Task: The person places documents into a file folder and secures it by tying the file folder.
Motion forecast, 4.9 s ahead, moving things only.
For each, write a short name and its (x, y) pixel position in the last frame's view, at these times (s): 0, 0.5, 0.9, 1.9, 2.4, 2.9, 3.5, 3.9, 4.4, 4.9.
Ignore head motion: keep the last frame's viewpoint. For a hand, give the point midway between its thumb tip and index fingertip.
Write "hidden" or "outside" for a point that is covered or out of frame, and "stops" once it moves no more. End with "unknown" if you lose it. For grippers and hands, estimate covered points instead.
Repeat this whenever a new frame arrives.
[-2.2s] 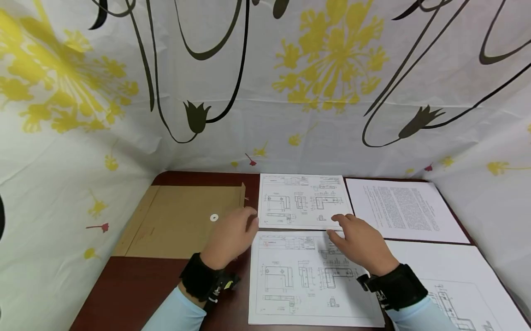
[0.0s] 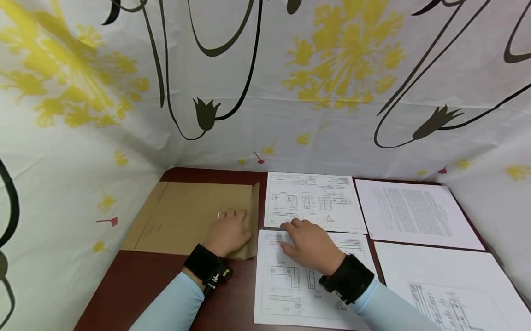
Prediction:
left hand: (248, 222) (251, 221) (256, 223) (248, 218) (244, 211) (242, 208) (248, 214) (253, 218) (261, 218) (263, 221)
right hand: (285, 237) (269, 242) (260, 243) (255, 241) (253, 238) (252, 239) (254, 240) (257, 240) (281, 238) (308, 245)

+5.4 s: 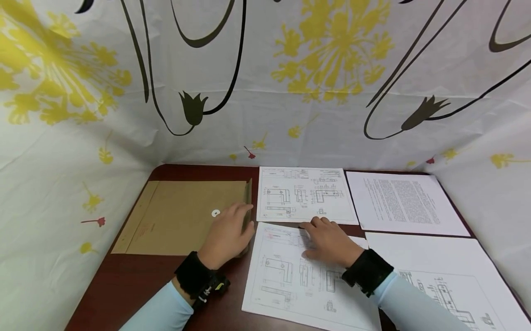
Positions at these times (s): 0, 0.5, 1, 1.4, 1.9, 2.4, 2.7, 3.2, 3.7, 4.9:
stack of technical drawings with red stamp: (310, 275) (309, 277) (309, 278) (306, 266) (313, 243) (312, 225) (311, 225) (306, 229) (301, 236) (322, 197)
left hand: (254, 215) (255, 216) (256, 217) (258, 215) (261, 215) (280, 233) (280, 236) (277, 229) stops
right hand: (304, 241) (306, 247) (310, 246) (319, 237) (338, 219) (341, 208) (340, 210) (341, 214) (338, 231) (355, 214)

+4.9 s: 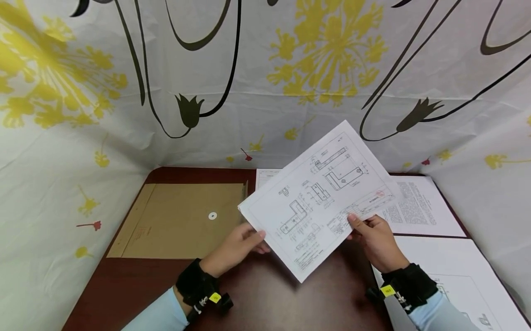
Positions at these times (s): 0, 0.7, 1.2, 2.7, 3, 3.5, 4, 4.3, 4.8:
stack of technical drawings with red stamp: (319, 199) (307, 204) (299, 218) (294, 220) (297, 220) (295, 222) (290, 216) (290, 213) (283, 218)
left hand: (271, 231) (264, 220) (247, 213) (238, 222) (245, 232) (243, 239) stops
right hand: (351, 215) (342, 224) (363, 212) (338, 221) (340, 221) (336, 221) (334, 215) (334, 216) (323, 221)

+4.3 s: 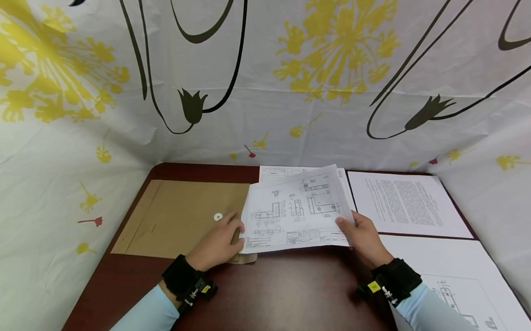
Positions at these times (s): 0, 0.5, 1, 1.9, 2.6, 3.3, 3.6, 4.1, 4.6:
stack of technical drawings with red stamp: (295, 212) (287, 217) (284, 221) (280, 221) (271, 219) (266, 220) (264, 221) stops
right hand: (339, 216) (328, 221) (328, 227) (317, 235) (296, 235) (283, 234) (278, 234) (273, 235) (272, 236)

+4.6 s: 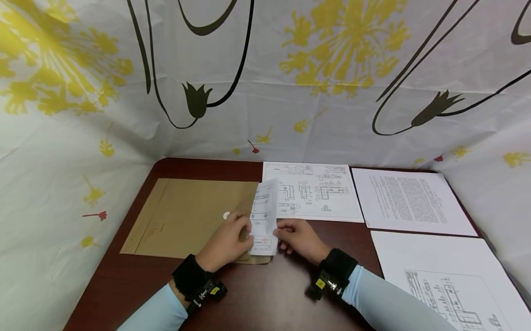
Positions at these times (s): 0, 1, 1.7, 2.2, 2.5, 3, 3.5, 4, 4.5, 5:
stack of technical drawings with red stamp: (264, 219) (260, 220) (257, 216) (256, 213) (256, 211) (254, 208) stops
white sheets with small technical drawing: (451, 280) (451, 280) (451, 280) (451, 280) (451, 280) (451, 280) (451, 280) (448, 285) (442, 288) (434, 298)
right hand: (276, 232) (267, 236) (257, 233) (253, 232) (254, 233) (294, 227) (363, 239) (399, 251) (397, 249) (397, 255)

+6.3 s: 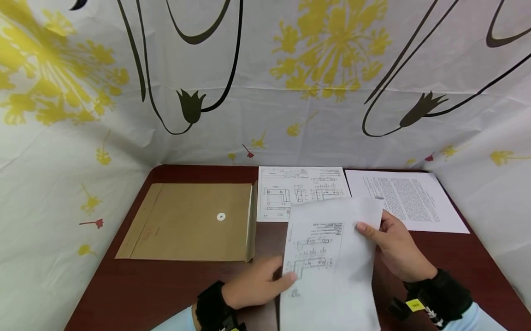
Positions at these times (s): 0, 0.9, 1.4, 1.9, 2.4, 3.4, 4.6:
white sheets with small technical drawing: (332, 265) (323, 229) (333, 208) (314, 203) (304, 213) (300, 220) (303, 221)
left hand: (304, 268) (279, 233) (271, 234) (274, 236) (260, 228) (243, 215) (250, 237)
right hand: (361, 219) (361, 230) (369, 222) (355, 231) (375, 216) (350, 225) (352, 219)

